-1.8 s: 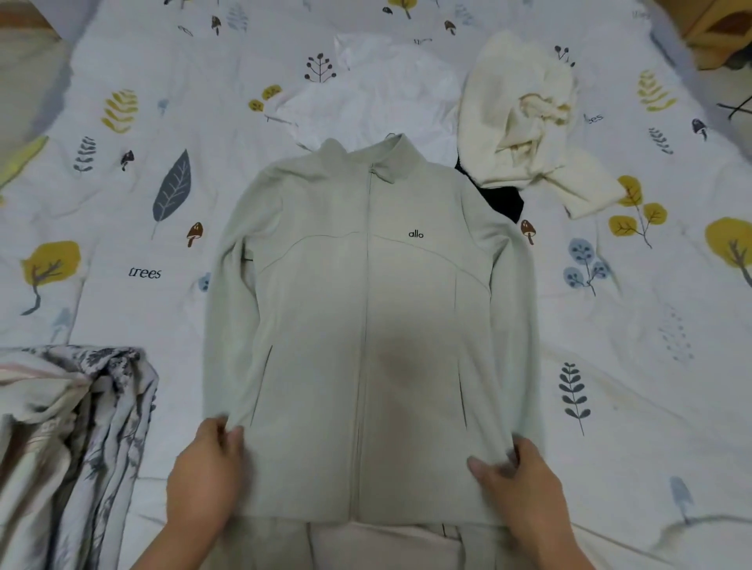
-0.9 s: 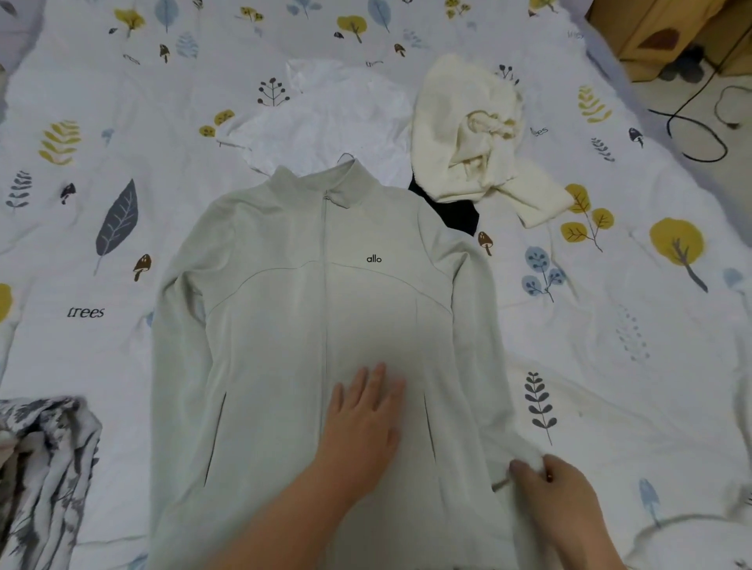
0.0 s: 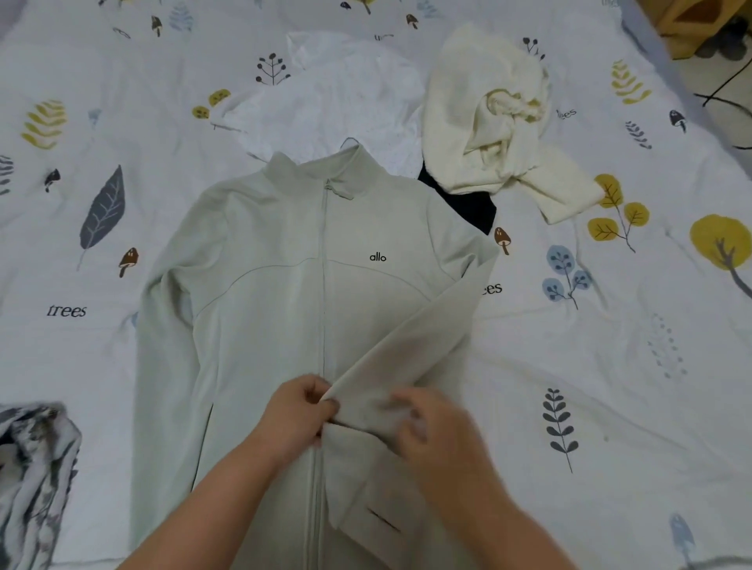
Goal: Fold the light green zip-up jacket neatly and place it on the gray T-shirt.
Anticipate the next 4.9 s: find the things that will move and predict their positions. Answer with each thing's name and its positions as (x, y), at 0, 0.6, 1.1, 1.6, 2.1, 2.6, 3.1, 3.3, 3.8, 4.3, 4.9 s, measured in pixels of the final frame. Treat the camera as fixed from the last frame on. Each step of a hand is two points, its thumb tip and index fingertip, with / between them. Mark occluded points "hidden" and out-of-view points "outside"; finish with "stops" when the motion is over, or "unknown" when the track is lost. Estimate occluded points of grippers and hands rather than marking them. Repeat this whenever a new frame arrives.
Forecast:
light green zip-up jacket: (320, 376) (318, 366) (317, 355) (319, 356) (315, 357) (314, 357) (305, 368) (294, 371) (315, 361) (320, 349) (323, 348)
left hand: (334, 406)/(335, 409) (261, 431)/(290, 416) (202, 478)/(224, 471) (222, 471)/(246, 445) (274, 418)/(256, 385) (189, 408)/(192, 390) (142, 407)/(132, 404) (122, 380)/(115, 376) (188, 323)/(197, 306) (189, 278)/(188, 271) (191, 245)/(188, 251)
right hand: (398, 406)/(383, 376) (443, 272)/(465, 267) (462, 242)/(461, 240) (455, 217)/(456, 218) (382, 272)/(414, 225) (362, 303)/(382, 260) (100, 480)/(149, 446) (118, 476)/(156, 434) (302, 387)/(290, 377) (334, 402)/(315, 403) (344, 416)/(350, 423)

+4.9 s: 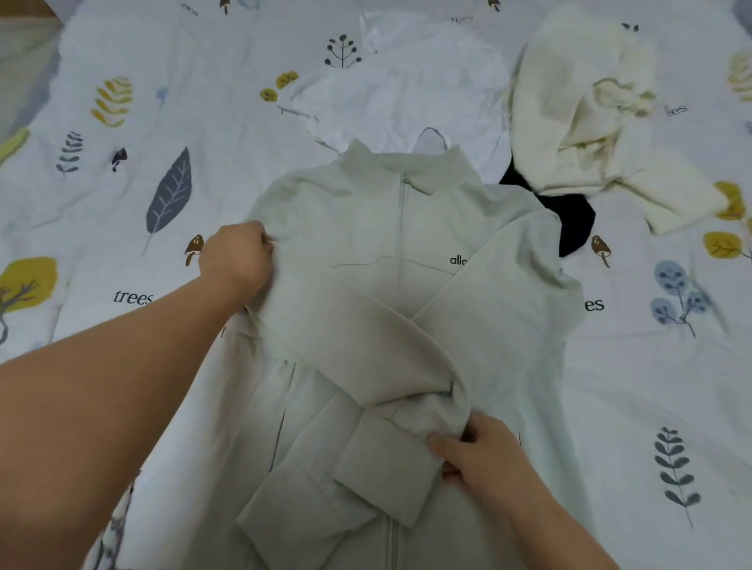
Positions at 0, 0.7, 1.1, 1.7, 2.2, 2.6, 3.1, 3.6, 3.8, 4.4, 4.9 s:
light green zip-up jacket: (399, 358) (398, 359) (396, 354) (398, 382) (396, 389) (401, 395) (414, 295) (410, 265) stops
left hand: (260, 236)/(256, 242) (297, 242)/(260, 203) (346, 296)/(318, 250) (346, 478)/(355, 427) outside/(272, 560) (193, 564)/outside (217, 256)/(228, 261) (241, 164)/(246, 187) (245, 176)/(240, 173) (283, 188)/(272, 200) (327, 253)/(320, 218)
right hand: (427, 439)/(433, 448) (507, 441)/(513, 408) (420, 432)/(435, 392) (479, 517)/(468, 457) outside/(527, 560) outside (638, 279)/(624, 282) (594, 172)/(592, 198) (572, 173)/(577, 177) (547, 175)/(555, 182) (455, 245)/(469, 204)

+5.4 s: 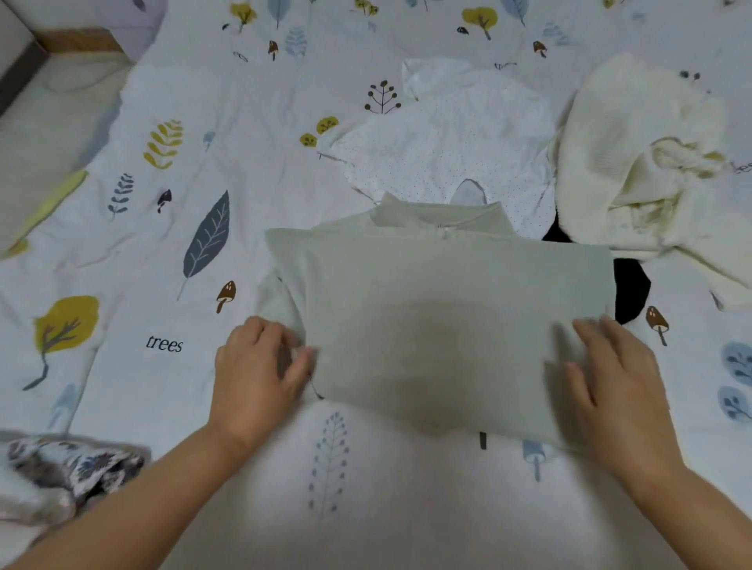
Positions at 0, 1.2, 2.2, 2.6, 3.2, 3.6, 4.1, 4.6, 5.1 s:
light green zip-up jacket: (437, 326) (432, 341) (429, 342) (439, 329) (437, 328) (430, 333) (425, 331) (405, 329) (347, 324)
left hand: (311, 343)/(290, 351) (251, 390)/(239, 396) (277, 265)/(272, 279) (319, 247)/(286, 214) (362, 305)/(336, 259) (327, 375)/(314, 324) (443, 356)/(446, 309) (435, 310)/(435, 290) (333, 316)/(332, 250)
right hand: (570, 369)/(582, 329) (602, 405)/(616, 438) (597, 284)/(602, 307) (553, 274)/(594, 241) (503, 323)/(526, 287) (524, 398)/(533, 340) (574, 408)/(599, 418) (510, 356)/(521, 350) (281, 393)/(273, 357)

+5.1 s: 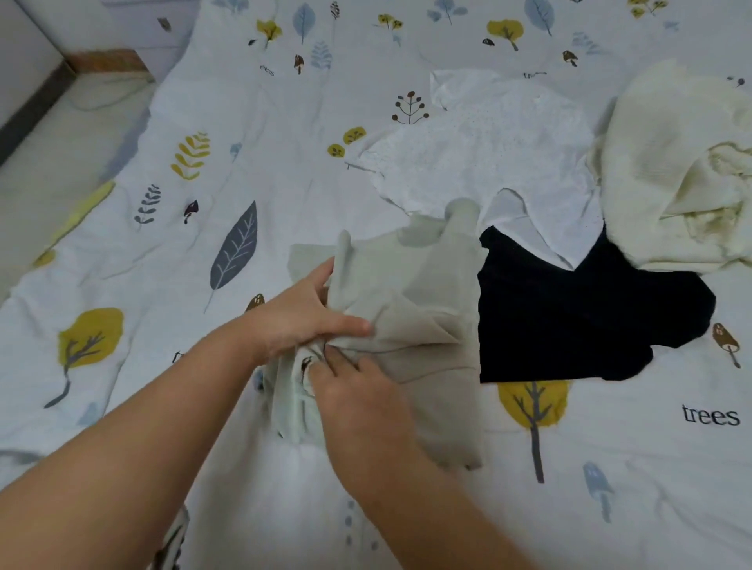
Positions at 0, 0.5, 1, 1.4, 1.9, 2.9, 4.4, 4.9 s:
light green zip-up jacket: (388, 341) (381, 345) (382, 344) (379, 331) (383, 333) (380, 350) hidden outside
left hand: (375, 333)/(369, 262) (318, 276)/(296, 274) (322, 230)/(317, 225) (361, 299)/(356, 255) (361, 315)/(364, 273) (326, 338)/(333, 296) unknown
right hand: (318, 416)/(309, 376) (438, 309)/(448, 258) (396, 299)/(418, 246) (398, 280)/(412, 246) (371, 389)/(394, 359) (417, 342)/(417, 298) unknown

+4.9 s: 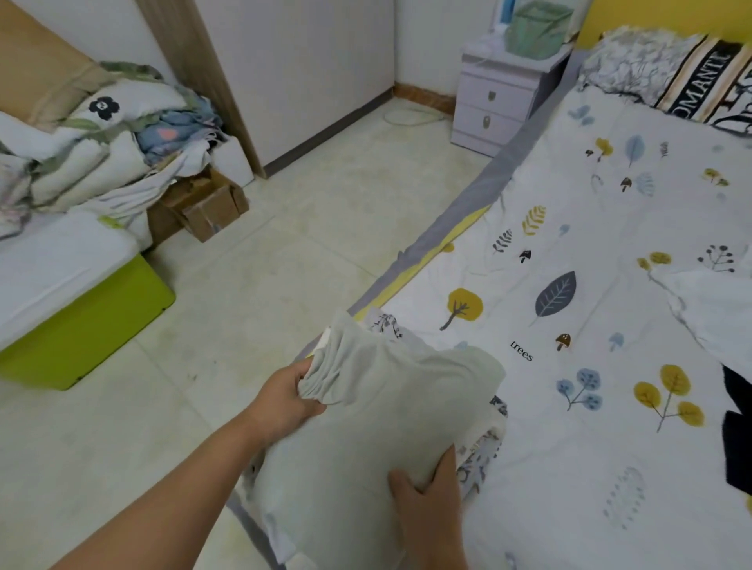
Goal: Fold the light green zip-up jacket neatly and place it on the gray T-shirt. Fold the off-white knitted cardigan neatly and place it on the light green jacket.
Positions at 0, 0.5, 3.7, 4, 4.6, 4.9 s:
left hand: (325, 406)/(339, 375) (373, 437)/(369, 388) outside outside outside outside
right hand: (389, 473)/(441, 425) (393, 421)/(424, 378) outside outside outside outside

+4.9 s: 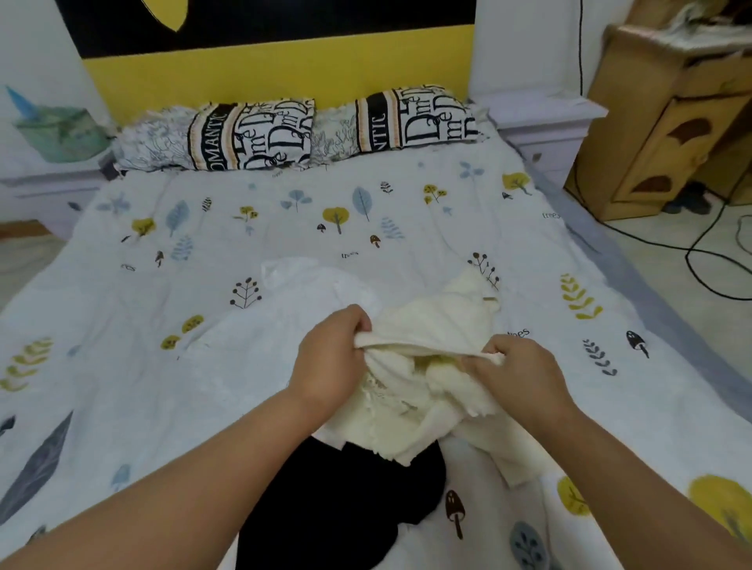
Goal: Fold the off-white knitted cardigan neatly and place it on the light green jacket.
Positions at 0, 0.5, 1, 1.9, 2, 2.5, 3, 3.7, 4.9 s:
off-white knitted cardigan: (421, 382) (393, 348) hidden hidden hidden hidden hidden outside outside
left hand: (347, 342)/(368, 335) (117, 104)/(146, 142) unknown
right hand: (460, 351)/(484, 369) outside/(733, 57) unknown

